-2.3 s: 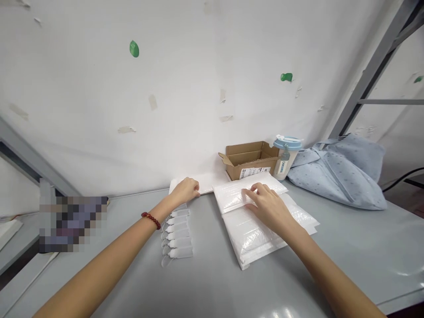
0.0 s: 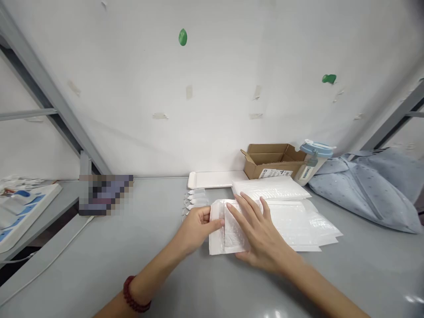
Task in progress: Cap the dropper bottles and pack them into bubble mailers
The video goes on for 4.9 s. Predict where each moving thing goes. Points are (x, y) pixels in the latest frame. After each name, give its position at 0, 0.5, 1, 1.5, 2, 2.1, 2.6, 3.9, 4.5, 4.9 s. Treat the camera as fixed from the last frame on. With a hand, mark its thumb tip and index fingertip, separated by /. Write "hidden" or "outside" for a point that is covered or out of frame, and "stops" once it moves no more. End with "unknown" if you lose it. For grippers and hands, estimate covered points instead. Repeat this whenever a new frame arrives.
white bubble mailer: (262, 226) (270, 213) (269, 212) (269, 213) (262, 219) (263, 219) (263, 223) (261, 216) (260, 221) (261, 222)
small clear dropper bottle: (200, 237) (200, 237) (208, 245) (208, 205) hidden hidden hidden hidden hidden hidden
small clear dropper bottle: (199, 228) (199, 228) (199, 228) (199, 228) (199, 228) (199, 228) (199, 228) (204, 213) hidden hidden
left hand: (229, 219)/(229, 217) (198, 214)/(198, 219) (206, 247)/(209, 245) (207, 207)/(208, 200) (222, 223)/(222, 222) (222, 224)/(224, 222) (222, 230)/(225, 243) (202, 204)/(197, 203) (222, 228)/(231, 231) (227, 245)/(240, 229)
right hand: (237, 243)/(226, 207) (250, 216)/(243, 197) (250, 215)/(246, 197) (249, 216)/(245, 198) (246, 223)/(238, 206) (246, 223)/(238, 207) (245, 229)/(234, 215) (249, 222)/(240, 206) (246, 224)/(236, 210) (251, 224)/(237, 214)

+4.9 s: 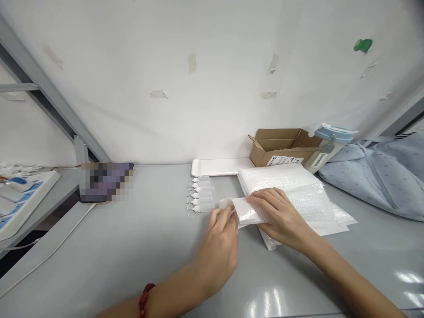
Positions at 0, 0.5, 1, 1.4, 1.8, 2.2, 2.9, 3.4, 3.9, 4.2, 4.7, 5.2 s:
white bubble mailer: (273, 210) (279, 207) (274, 217) (266, 218) (272, 211) (283, 209) (316, 190) (313, 208) (313, 210) (311, 210) stops
left hand: (236, 234)/(250, 217) (222, 210)/(233, 206) (241, 221)/(233, 219) (235, 215)/(232, 215) (221, 194)/(226, 213) (230, 217)/(244, 206) (273, 193)/(276, 203) (272, 204)/(273, 224) (266, 204)/(263, 223) (263, 201)/(257, 212) (242, 192)/(243, 202) (224, 172)/(222, 166)
right hand: (261, 212)/(247, 203) (263, 211)/(253, 197) (259, 223)/(247, 209) (257, 226)/(240, 217) (266, 214)/(242, 205) (267, 215)/(247, 208) (291, 182)/(288, 182) (280, 187)/(284, 200) (280, 184)/(287, 194) (284, 182)/(293, 193) (288, 181)/(297, 192) (283, 182)/(290, 194)

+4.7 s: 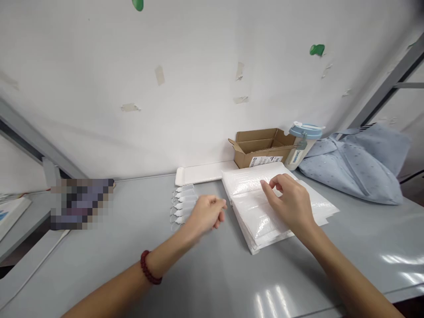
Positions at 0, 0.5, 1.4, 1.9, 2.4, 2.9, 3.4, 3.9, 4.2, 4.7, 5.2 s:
white bubble mailer: (206, 172) (209, 171) (213, 174) (225, 193) (250, 207) (259, 215) (261, 219) (276, 219) (276, 221) stops
small clear dropper bottle: (182, 220) (182, 220) (182, 220) (182, 220) (182, 220) (182, 220) (187, 220) (190, 220) (189, 213) (214, 209) hidden
left hand: (222, 199)/(224, 208) (207, 178)/(206, 173) (197, 181)/(202, 186) (184, 195)/(186, 188) (210, 212)/(214, 211) (221, 225)/(221, 235) (210, 218)/(204, 235) (184, 223)/(188, 221) (189, 218)/(187, 219) (209, 213)/(212, 205) (194, 207)/(200, 208)
right hand: (263, 182)/(272, 192) (259, 184)/(267, 194) (252, 193)/(253, 191) (251, 203)/(247, 212) (237, 224)/(225, 200) (234, 237)/(221, 205) (236, 233)/(224, 208) (242, 212)/(234, 197) (241, 216)/(235, 197) (240, 218)/(232, 200) (240, 218)/(233, 200)

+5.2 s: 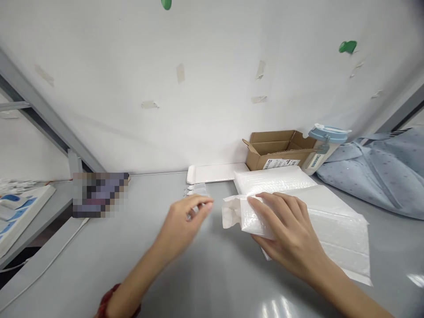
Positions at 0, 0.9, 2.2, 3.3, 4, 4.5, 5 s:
white bubble mailer: (299, 229) (298, 230) (293, 230) (263, 209) (277, 206) (296, 220) (308, 221)
small clear dropper bottle: (208, 212) (230, 215) hidden hidden hidden hidden hidden
left hand: (210, 207)/(216, 208) (225, 221)/(224, 220) (234, 223)/(243, 222) (231, 220)/(237, 234) (217, 210)/(221, 205) (228, 228)/(244, 219) (235, 217)/(248, 214)
right hand: (258, 221)/(251, 202) (258, 223)/(250, 204) (258, 230)/(248, 209) (269, 219)/(242, 209) (270, 221)/(248, 212) (262, 230)/(245, 222) (268, 230)/(253, 223)

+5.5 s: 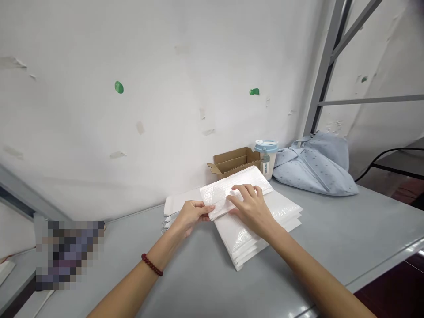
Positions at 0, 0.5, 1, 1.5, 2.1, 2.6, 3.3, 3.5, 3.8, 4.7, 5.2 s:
white bubble mailer: (237, 190) (222, 192) stops
white bubble mailer: (185, 200) (185, 200) (194, 194) (183, 178) (206, 197) (228, 229) (228, 228) stops
left hand: (219, 205)/(216, 212) (195, 200)/(194, 199) (193, 196)/(193, 192) (168, 187)/(172, 189) (182, 204)/(182, 199) (195, 235)/(197, 239) (168, 239)/(171, 238) (166, 242)/(167, 244) (163, 238)/(165, 238) (165, 232)/(168, 230) (159, 229)/(159, 235)
right hand: (230, 205)/(230, 199) (242, 196)/(239, 200) (243, 196)/(240, 201) (238, 195)/(238, 191) (236, 205)/(220, 199) (217, 253)/(199, 216) (219, 230)/(210, 212) (219, 232)/(210, 210) (221, 233)/(208, 213) (218, 229)/(211, 211) (219, 231)/(211, 212)

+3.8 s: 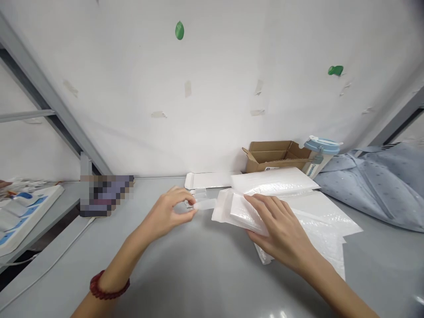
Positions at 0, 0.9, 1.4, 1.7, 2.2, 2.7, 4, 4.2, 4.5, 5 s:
white bubble mailer: (282, 225) (281, 222) (282, 222) (280, 223) (269, 238) (275, 233) (307, 209) (302, 216) stops
white bubble mailer: (212, 180) (212, 180) (212, 180) (212, 180) (212, 180) (212, 180) (212, 180) (212, 180) (212, 180) (221, 174)
small clear dropper bottle: (201, 201) (201, 201) (200, 195) (212, 211) hidden hidden hidden hidden hidden hidden
left hand: (194, 209)/(195, 209) (189, 203)/(191, 201) (189, 199)/(187, 204) (201, 210)/(201, 216) (225, 224)/(231, 235) (219, 211)/(221, 216) (269, 219)/(268, 227) (263, 215)/(265, 237) (219, 187)/(219, 191) (222, 183)/(222, 175)
right hand: (256, 224)/(246, 199) (255, 219)/(252, 198) (255, 220)/(251, 199) (255, 223)/(249, 202) (247, 235)/(236, 215) (258, 231)/(245, 216) (279, 204)/(267, 202) (268, 202)/(264, 209) (263, 205)/(263, 211) (268, 202)/(267, 202)

